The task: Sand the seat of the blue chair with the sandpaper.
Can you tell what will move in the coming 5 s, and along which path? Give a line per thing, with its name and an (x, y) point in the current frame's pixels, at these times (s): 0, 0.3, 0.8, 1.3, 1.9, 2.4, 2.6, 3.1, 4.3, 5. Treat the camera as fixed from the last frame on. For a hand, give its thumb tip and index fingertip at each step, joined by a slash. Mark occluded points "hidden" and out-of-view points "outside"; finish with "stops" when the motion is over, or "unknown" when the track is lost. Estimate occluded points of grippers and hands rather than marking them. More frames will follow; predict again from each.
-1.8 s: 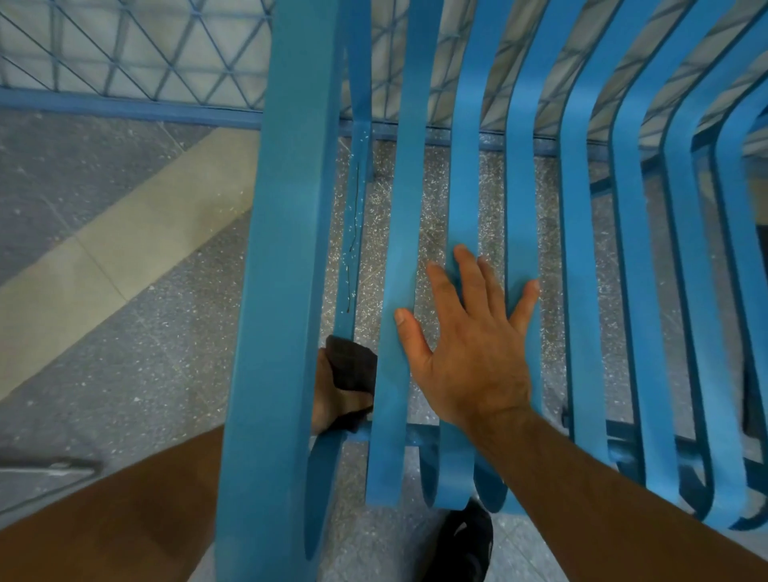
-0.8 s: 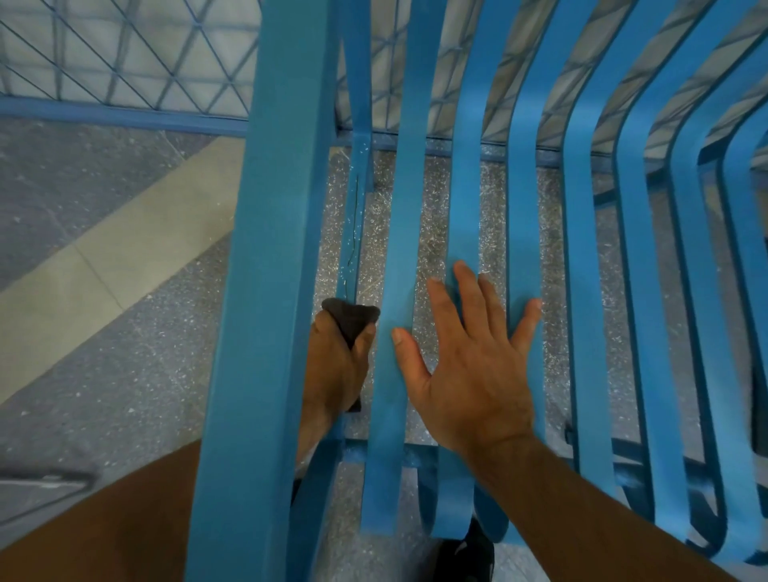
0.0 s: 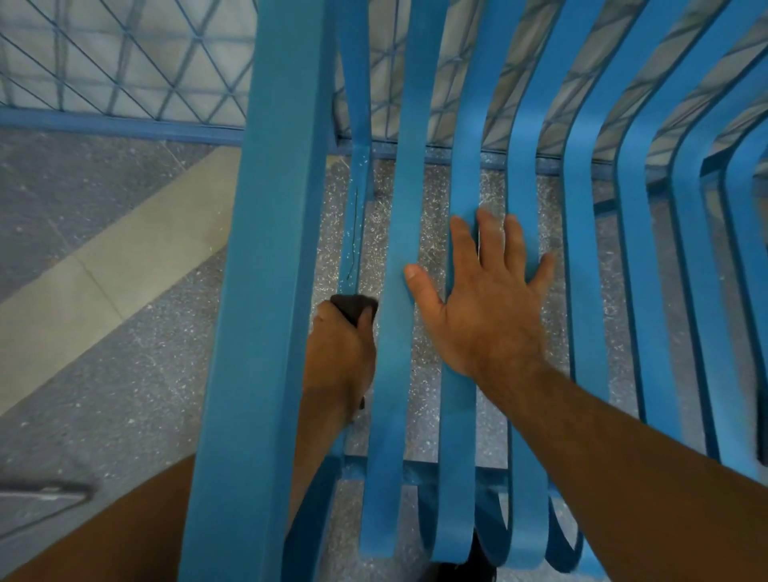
dark sandpaper sheet: (354, 310) (356, 313) (356, 295) (356, 292) (352, 304) (357, 286) (361, 262) (360, 267) (359, 246) (361, 237)
left hand: (369, 309)/(352, 313) (376, 302)/(354, 320) (374, 284)/(356, 303) (371, 289)/(358, 296) (376, 313)/(349, 296) (376, 289)/(357, 281) (375, 249)/(361, 271) (372, 256)/(357, 275) (371, 242)/(357, 254) (377, 229)/(362, 246)
right hand: (416, 262)/(460, 214) (416, 262)/(460, 214) (417, 262)/(458, 212) (416, 260)/(459, 211) (416, 260)/(458, 210) (415, 260)/(458, 213) (414, 260)/(457, 216) (414, 260)/(456, 220) (417, 189)/(461, 143) (416, 191)/(459, 148)

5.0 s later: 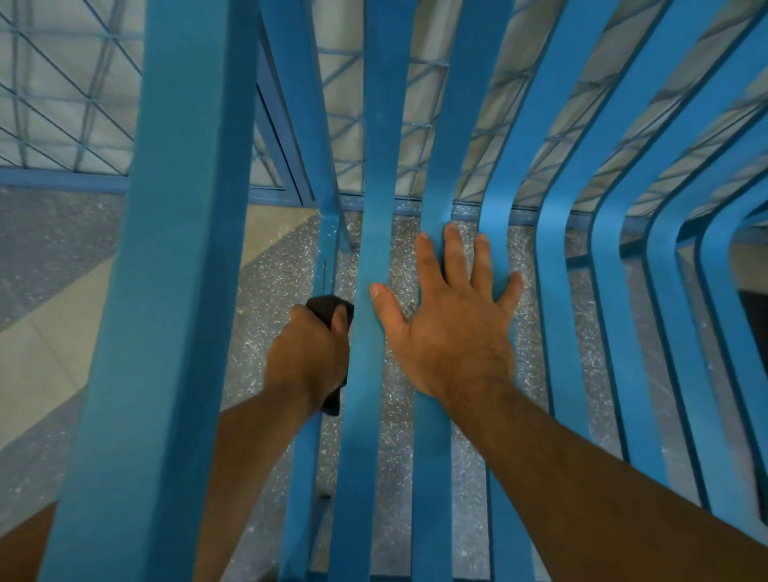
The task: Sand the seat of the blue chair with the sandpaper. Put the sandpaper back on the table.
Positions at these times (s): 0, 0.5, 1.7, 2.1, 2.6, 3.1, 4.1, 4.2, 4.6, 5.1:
dark sandpaper sheet: (329, 313) (331, 294) (342, 224) (339, 231) (341, 226) (332, 254) (288, 410) (282, 431) hidden hidden
left hand: (344, 305)/(330, 320) (344, 292)/(326, 292) (346, 217)/(340, 235) (349, 251)/(321, 227) (338, 234)/(321, 225) (353, 272)/(323, 246) unknown
right hand: (379, 283)/(425, 230) (381, 280)/(426, 227) (381, 278)/(427, 221) (381, 277)/(427, 221) (378, 279)/(424, 227) (379, 279)/(425, 229) (384, 291)/(430, 236) (398, 311)/(439, 249) unknown

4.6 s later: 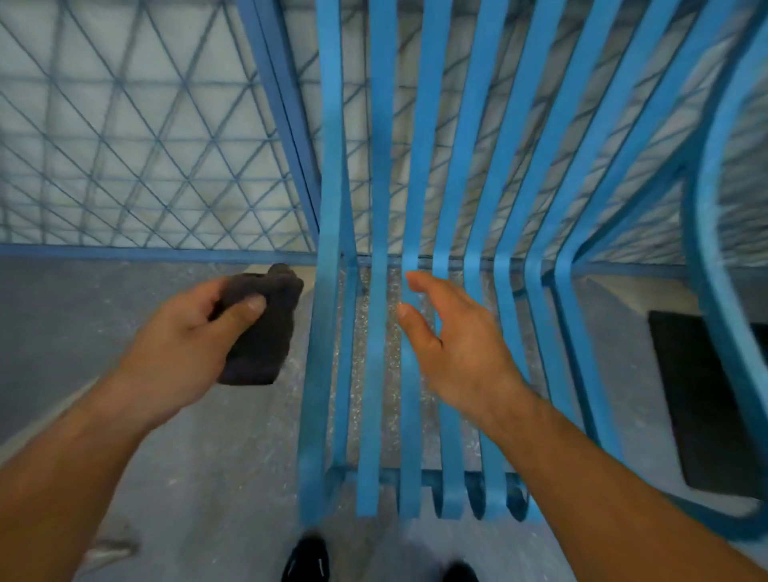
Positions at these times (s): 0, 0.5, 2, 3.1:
dark sandpaper sheet: (259, 329) outside hidden outside
left hand: (262, 296)/(275, 292) outside unknown
right hand: (401, 304)/(404, 269) outside unknown

